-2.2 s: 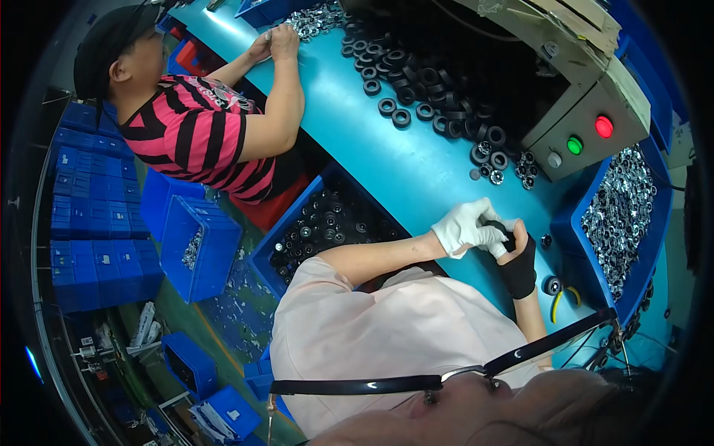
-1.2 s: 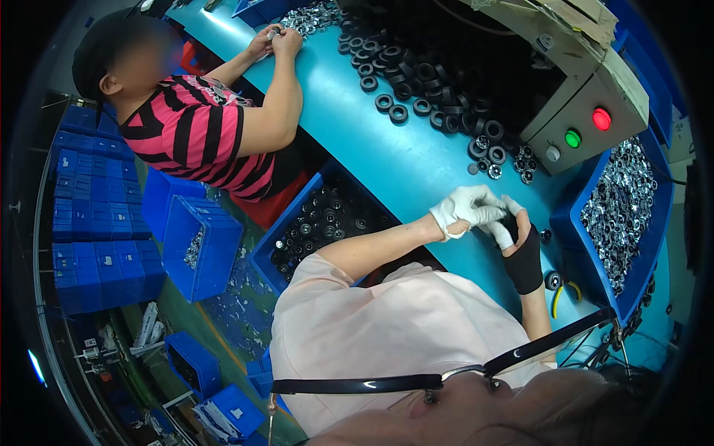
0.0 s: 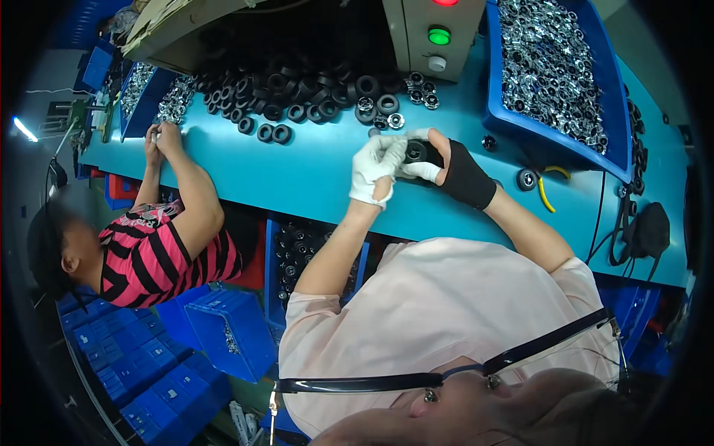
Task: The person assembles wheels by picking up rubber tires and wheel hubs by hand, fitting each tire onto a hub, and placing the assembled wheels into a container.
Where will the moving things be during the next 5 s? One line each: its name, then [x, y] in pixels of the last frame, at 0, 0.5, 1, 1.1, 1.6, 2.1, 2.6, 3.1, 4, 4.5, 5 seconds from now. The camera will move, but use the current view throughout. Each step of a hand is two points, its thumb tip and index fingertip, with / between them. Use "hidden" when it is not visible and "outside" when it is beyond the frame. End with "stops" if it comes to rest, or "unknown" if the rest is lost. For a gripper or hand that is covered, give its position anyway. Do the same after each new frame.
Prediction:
chrome wheel hub: hidden hidden hidden hidden hidden hidden hidden hidden [440, 110] [413, 149] [412, 153]
left hand: [400, 143]/[403, 143] [412, 151]/[408, 150] [389, 143]/[402, 149] [384, 142]/[398, 148] [383, 141]/[397, 148] [394, 143]/[402, 150] [305, 245]/[301, 245] [367, 58]/[364, 45] [367, 2]/[365, 1] [376, 140]/[399, 135] [378, 146]/[389, 134]
right hand: [411, 168]/[410, 144] [414, 168]/[407, 132] [407, 171]/[400, 142] [407, 170]/[399, 142] [407, 165]/[402, 149] [407, 165]/[401, 140] [431, 115]/[439, 90] [435, 108]/[442, 95] [441, 123]/[435, 100] [415, 160]/[409, 138] [414, 164]/[410, 142]

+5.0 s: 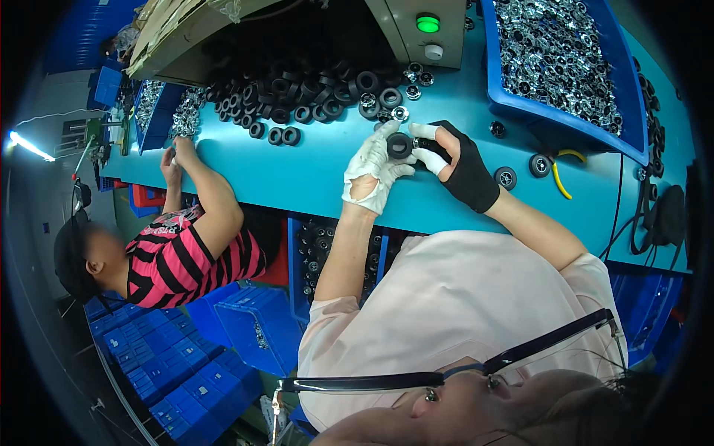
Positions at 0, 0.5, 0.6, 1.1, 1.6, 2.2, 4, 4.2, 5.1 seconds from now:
black rubber tire: [399, 146] [397, 146] [389, 143] [406, 145] [393, 138] [416, 150] [429, 153] [427, 151] [424, 146]
chrome wheel hub: [417, 144] [425, 131] [420, 136] [414, 144] [422, 132] [416, 149] [429, 155] [427, 152] [425, 147]
left hand: [382, 139]/[395, 126] [391, 141]/[400, 126] [383, 140]/[397, 123] [393, 139]/[407, 128] [371, 135]/[401, 131] [404, 144]/[416, 132] [438, 157]/[425, 149] [432, 152]/[422, 147] [433, 150]/[419, 144]
right hand: [420, 154]/[414, 132] [423, 147]/[417, 123] [423, 151]/[417, 126] [420, 154]/[413, 131] [424, 145]/[421, 119] [421, 158]/[418, 139] [431, 164]/[437, 152] [425, 161]/[431, 149] [425, 150]/[424, 141]

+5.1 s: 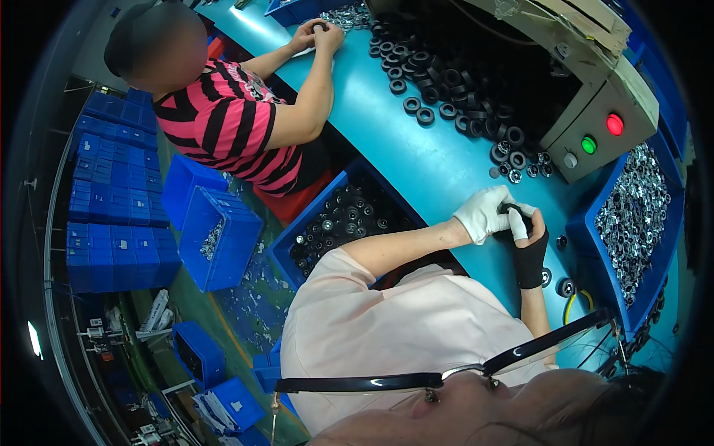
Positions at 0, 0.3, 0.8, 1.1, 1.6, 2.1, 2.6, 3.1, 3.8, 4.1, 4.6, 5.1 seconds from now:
black rubber tire: [510, 212] [512, 211] [514, 215] [515, 215] [503, 196] [503, 198] [503, 199] [502, 199] [408, 207] hidden hidden hidden
chrome wheel hub: [510, 213] [511, 213] [508, 206] [506, 202] [503, 196] [502, 199] [502, 200] [502, 199] [408, 207] hidden hidden hidden
left hand: [513, 220]/[506, 207] [507, 217]/[510, 205] [514, 210]/[513, 212] [511, 203]/[511, 211] [493, 176]/[501, 193] [504, 192]/[503, 194] [505, 199]/[501, 197] [495, 174]/[500, 194] [408, 197]/[414, 197] [368, 213]/[359, 218] [527, 105]/[532, 92] [567, 66]/[566, 44]
right hand: [511, 215]/[512, 208] [512, 213]/[514, 208] [513, 217]/[515, 210] [515, 217]/[515, 207] [509, 212]/[513, 194] [509, 214]/[512, 195] [508, 215]/[510, 200] [512, 211]/[511, 197] [516, 207]/[521, 192] [506, 188]/[514, 173] [523, 203]/[522, 188] [505, 221]/[511, 203]

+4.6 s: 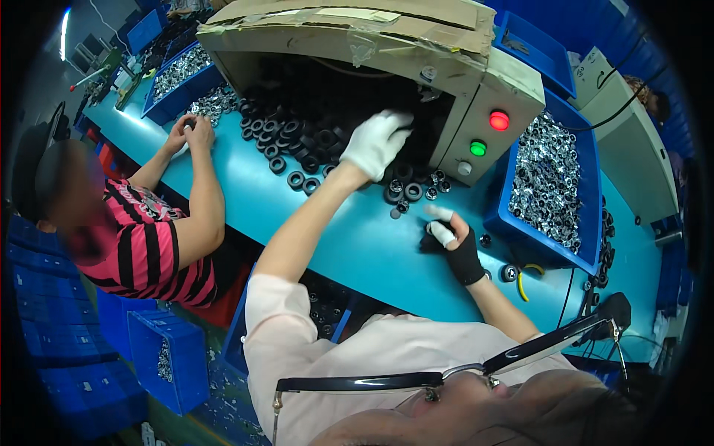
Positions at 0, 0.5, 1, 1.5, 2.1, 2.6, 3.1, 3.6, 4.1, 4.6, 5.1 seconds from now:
black rubber tire: hidden hidden hidden hidden [383, 215] [387, 226] [396, 232] [388, 223] [413, 236] [421, 231] [420, 237]
chrome wheel hub: [432, 226] [427, 239] [429, 238] [431, 235] [420, 235] [420, 232] [409, 242] [420, 229] [422, 234] [423, 232] [420, 238]
left hand: [406, 134]/[408, 120] [436, 76]/[431, 54] [439, 73]/[432, 53] [449, 94]/[444, 70] [377, 215]/[379, 205] [379, 226]/[382, 214] [396, 225]/[398, 218] [371, 211]/[391, 214] [410, 225]/[420, 219] [427, 236]/[427, 221] [429, 245]/[426, 224]
right hand: [435, 226]/[428, 213] [424, 250]/[423, 230] [423, 244]/[424, 226] [426, 240]/[426, 222] [418, 243]/[420, 225] [420, 241]/[421, 219] [411, 254]/[408, 233] [419, 241]/[421, 219] [422, 246]/[423, 227] [426, 247]/[429, 217] [423, 250]/[423, 224]

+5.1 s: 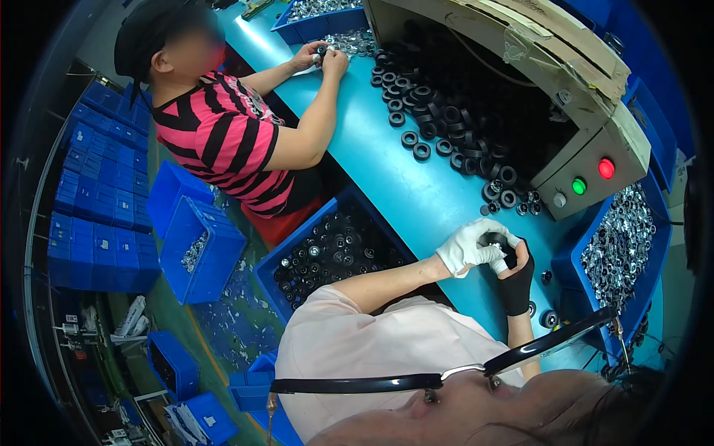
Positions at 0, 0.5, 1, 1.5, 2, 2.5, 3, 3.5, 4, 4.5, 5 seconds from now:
black rubber tire: [494, 242] [490, 252] [488, 256] [490, 251] [489, 254] [495, 250] [492, 251] [496, 250] stops
left hand: [499, 253]/[505, 232] [491, 260]/[492, 249] [490, 264]/[489, 250] [492, 255]/[490, 246] [493, 259]/[492, 248] [494, 252]/[497, 241] [495, 251]/[491, 251] [490, 242]/[493, 241] [495, 252]/[497, 240] [497, 250]/[494, 240] [494, 256]/[490, 247]
right hand: [491, 255]/[502, 233] [482, 261]/[495, 257] [480, 263]/[497, 262] [479, 262]/[494, 253] [482, 261]/[495, 255] [488, 255]/[501, 251] [484, 254]/[493, 250] [488, 253]/[497, 247] [489, 249]/[496, 239] stops

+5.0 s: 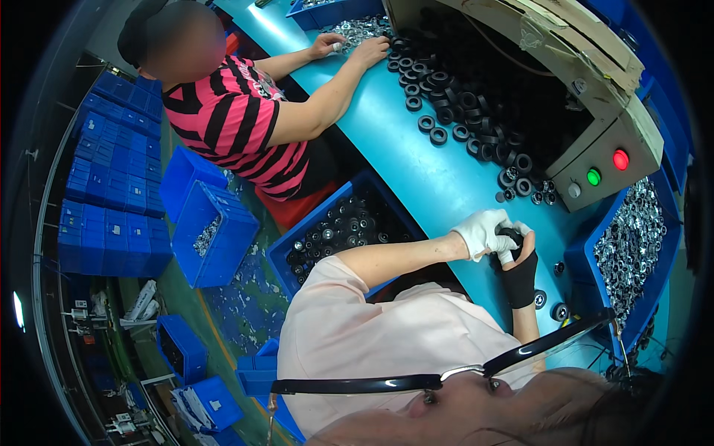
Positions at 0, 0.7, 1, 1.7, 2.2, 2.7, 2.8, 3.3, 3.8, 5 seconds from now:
black rubber tire: [510, 236] [504, 228] [507, 228] [509, 237] [507, 240] [498, 230] [498, 231] [502, 227] stops
left hand: [507, 245]/[503, 236] [511, 232]/[508, 228] [506, 227]/[509, 224] [501, 235]/[511, 223] [501, 242]/[506, 222] [500, 230]/[499, 217] [501, 234]/[500, 220] [504, 227]/[498, 219] [496, 214]/[498, 212] [503, 216]/[501, 217]

